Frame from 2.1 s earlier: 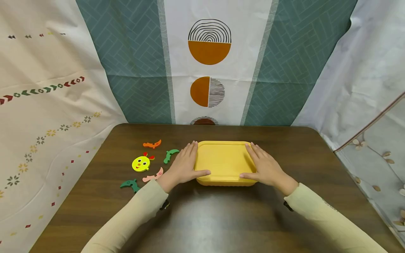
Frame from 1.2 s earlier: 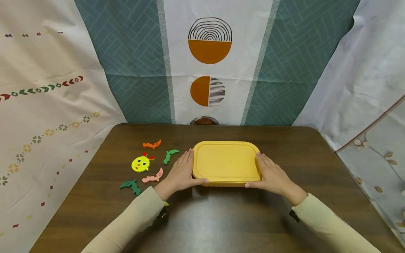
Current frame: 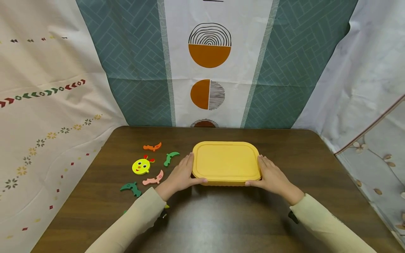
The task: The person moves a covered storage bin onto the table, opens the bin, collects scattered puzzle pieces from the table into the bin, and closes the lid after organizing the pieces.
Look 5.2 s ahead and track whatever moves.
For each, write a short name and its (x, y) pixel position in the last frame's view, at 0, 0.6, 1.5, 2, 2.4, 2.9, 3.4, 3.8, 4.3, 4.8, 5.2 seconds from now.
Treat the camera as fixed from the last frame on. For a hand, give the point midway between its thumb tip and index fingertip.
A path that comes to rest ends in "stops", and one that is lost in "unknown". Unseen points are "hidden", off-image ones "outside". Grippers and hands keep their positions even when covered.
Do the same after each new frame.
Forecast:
yellow plastic storage bin: (226, 173) (224, 166) (222, 162) (221, 164) (221, 166) (223, 163) (223, 161) (218, 157) (218, 151) stops
yellow plastic lid: (227, 161) (225, 156) (224, 152) (224, 153) (224, 153) (225, 153) (225, 152) (223, 150) (223, 148) stops
left hand: (198, 166) (197, 162) (197, 157) stops
right hand: (251, 170) (249, 165) (247, 160) stops

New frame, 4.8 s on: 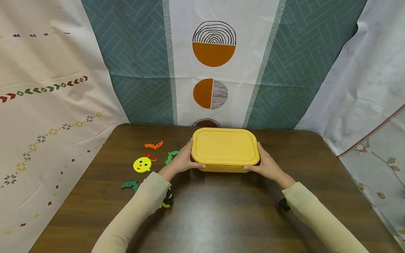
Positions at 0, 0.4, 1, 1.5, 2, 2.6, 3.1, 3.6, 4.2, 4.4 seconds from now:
yellow plastic lid: (225, 146) (226, 147) (227, 154) (229, 160) (229, 168) (228, 178) (229, 186) (229, 192) (230, 196) (230, 197)
left hand: (197, 151) (197, 151) (196, 159) (197, 166) unknown
right hand: (250, 154) (251, 155) (254, 163) (258, 170) (259, 179) (259, 189) (259, 197) (260, 203) (260, 207) (261, 210)

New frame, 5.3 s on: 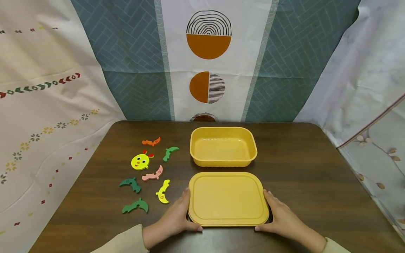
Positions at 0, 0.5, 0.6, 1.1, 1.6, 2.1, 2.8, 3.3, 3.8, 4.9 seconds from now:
left hand: (194, 207) (193, 209) (193, 209) (193, 210) (193, 211) (193, 209) (185, 196) (171, 193) (164, 194) (165, 196)
right hand: (258, 209) (256, 209) (256, 209) (255, 209) (255, 210) (253, 201) (263, 163) (262, 153) (257, 150) (253, 150)

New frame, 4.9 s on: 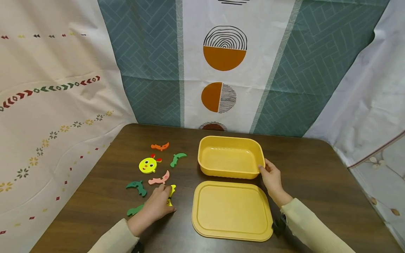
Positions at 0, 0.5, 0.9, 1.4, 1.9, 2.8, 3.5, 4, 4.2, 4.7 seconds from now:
yellow curved puzzle piece: (171, 195) (172, 194) (172, 192) (179, 181) (188, 169) (202, 155) (211, 153) (211, 155) (211, 155) (212, 159)
left hand: (171, 202) (171, 203) (171, 201) (180, 185) (188, 171) (204, 157) (213, 155) stops

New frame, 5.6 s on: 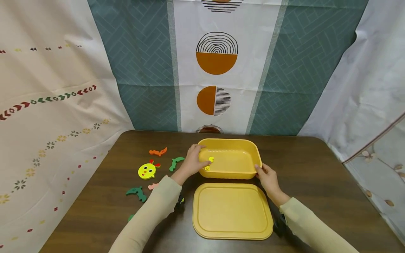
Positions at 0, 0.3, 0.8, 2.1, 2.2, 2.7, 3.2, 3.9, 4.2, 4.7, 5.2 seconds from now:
green curved puzzle piece: (175, 162) hidden hidden (177, 161) (177, 161) (177, 161) (178, 159) (187, 147) (192, 143) (205, 144) (216, 149)
left hand: (206, 154) (194, 149) (182, 152) (174, 164) (174, 164) (173, 163) (174, 161) (183, 148) (189, 144) (201, 145) (212, 151)

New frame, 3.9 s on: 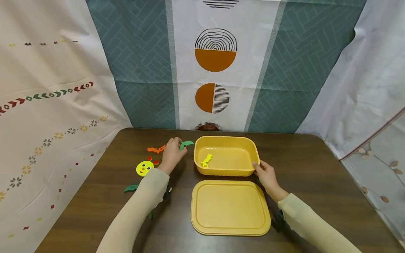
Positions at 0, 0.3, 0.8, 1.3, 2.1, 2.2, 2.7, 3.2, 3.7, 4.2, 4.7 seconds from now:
green curved puzzle piece: (185, 145) (191, 141) (203, 141) (214, 147) (218, 157) (218, 157) (219, 161) stops
left hand: (181, 146) (188, 142) (200, 143) (211, 148) (216, 158) (216, 158) (216, 159) (216, 156) (211, 149) (194, 140) (176, 138)

